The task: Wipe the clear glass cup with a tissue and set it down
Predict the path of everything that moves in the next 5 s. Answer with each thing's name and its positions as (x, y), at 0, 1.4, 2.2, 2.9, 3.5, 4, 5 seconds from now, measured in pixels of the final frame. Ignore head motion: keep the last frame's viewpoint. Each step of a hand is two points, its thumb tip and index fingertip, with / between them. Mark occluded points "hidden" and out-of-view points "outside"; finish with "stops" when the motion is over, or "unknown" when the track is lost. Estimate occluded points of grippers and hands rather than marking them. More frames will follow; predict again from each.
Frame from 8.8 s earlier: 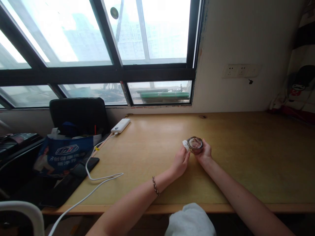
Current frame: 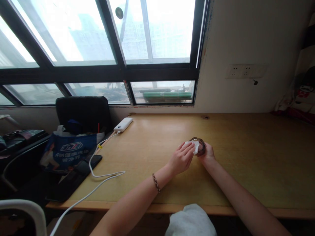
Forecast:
clear glass cup: (199, 147) (196, 146) (187, 144) (184, 143) (220, 126) (229, 128) (231, 129)
white tissue: (195, 147) hidden (182, 154) (180, 151) (182, 145) (181, 144) (185, 145)
right hand: (199, 140)/(197, 139) (204, 137)/(201, 138) (183, 151)/(185, 146) (184, 150)/(185, 149) (218, 129)/(219, 128) (228, 130)/(229, 130) (213, 129)/(213, 129)

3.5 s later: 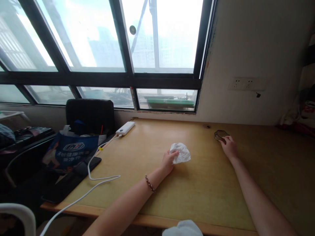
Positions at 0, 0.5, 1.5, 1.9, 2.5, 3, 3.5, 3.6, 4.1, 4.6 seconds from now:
clear glass cup: (221, 136) (231, 139) stops
white tissue: (181, 153) (181, 153) (184, 154) (187, 160) (185, 163) (186, 161) (188, 159) (188, 159) (186, 153) (186, 153)
left hand: (180, 151)/(179, 149) (179, 151)/(179, 149) (180, 149)/(183, 149) (181, 151)/(185, 154) (180, 151)/(179, 155) (180, 150)/(178, 155) (182, 152)/(184, 152) (184, 155)/(186, 155) (182, 151)/(184, 153) (180, 151)/(182, 149)
right hand: (219, 139)/(220, 138) (230, 141)/(231, 140) (214, 139)/(214, 139) (187, 154)/(188, 152) (187, 154)/(189, 156) (190, 151)/(190, 153) (195, 147)/(195, 148) (196, 146)/(195, 147) (190, 152)/(189, 150) unknown

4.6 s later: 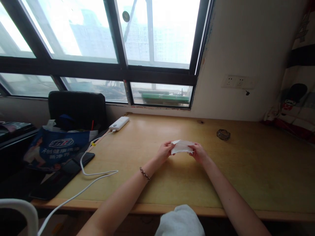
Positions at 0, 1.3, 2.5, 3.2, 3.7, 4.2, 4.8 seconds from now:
white tissue: (182, 147) (184, 146) (182, 159) (182, 161) (182, 160) (183, 159) (188, 152)
left hand: (176, 145)/(177, 144) (173, 149)/(175, 151) (183, 152)/(187, 158) (184, 155)/(186, 161) (184, 155)/(186, 161) (184, 154)/(185, 161) (179, 146)/(182, 151)

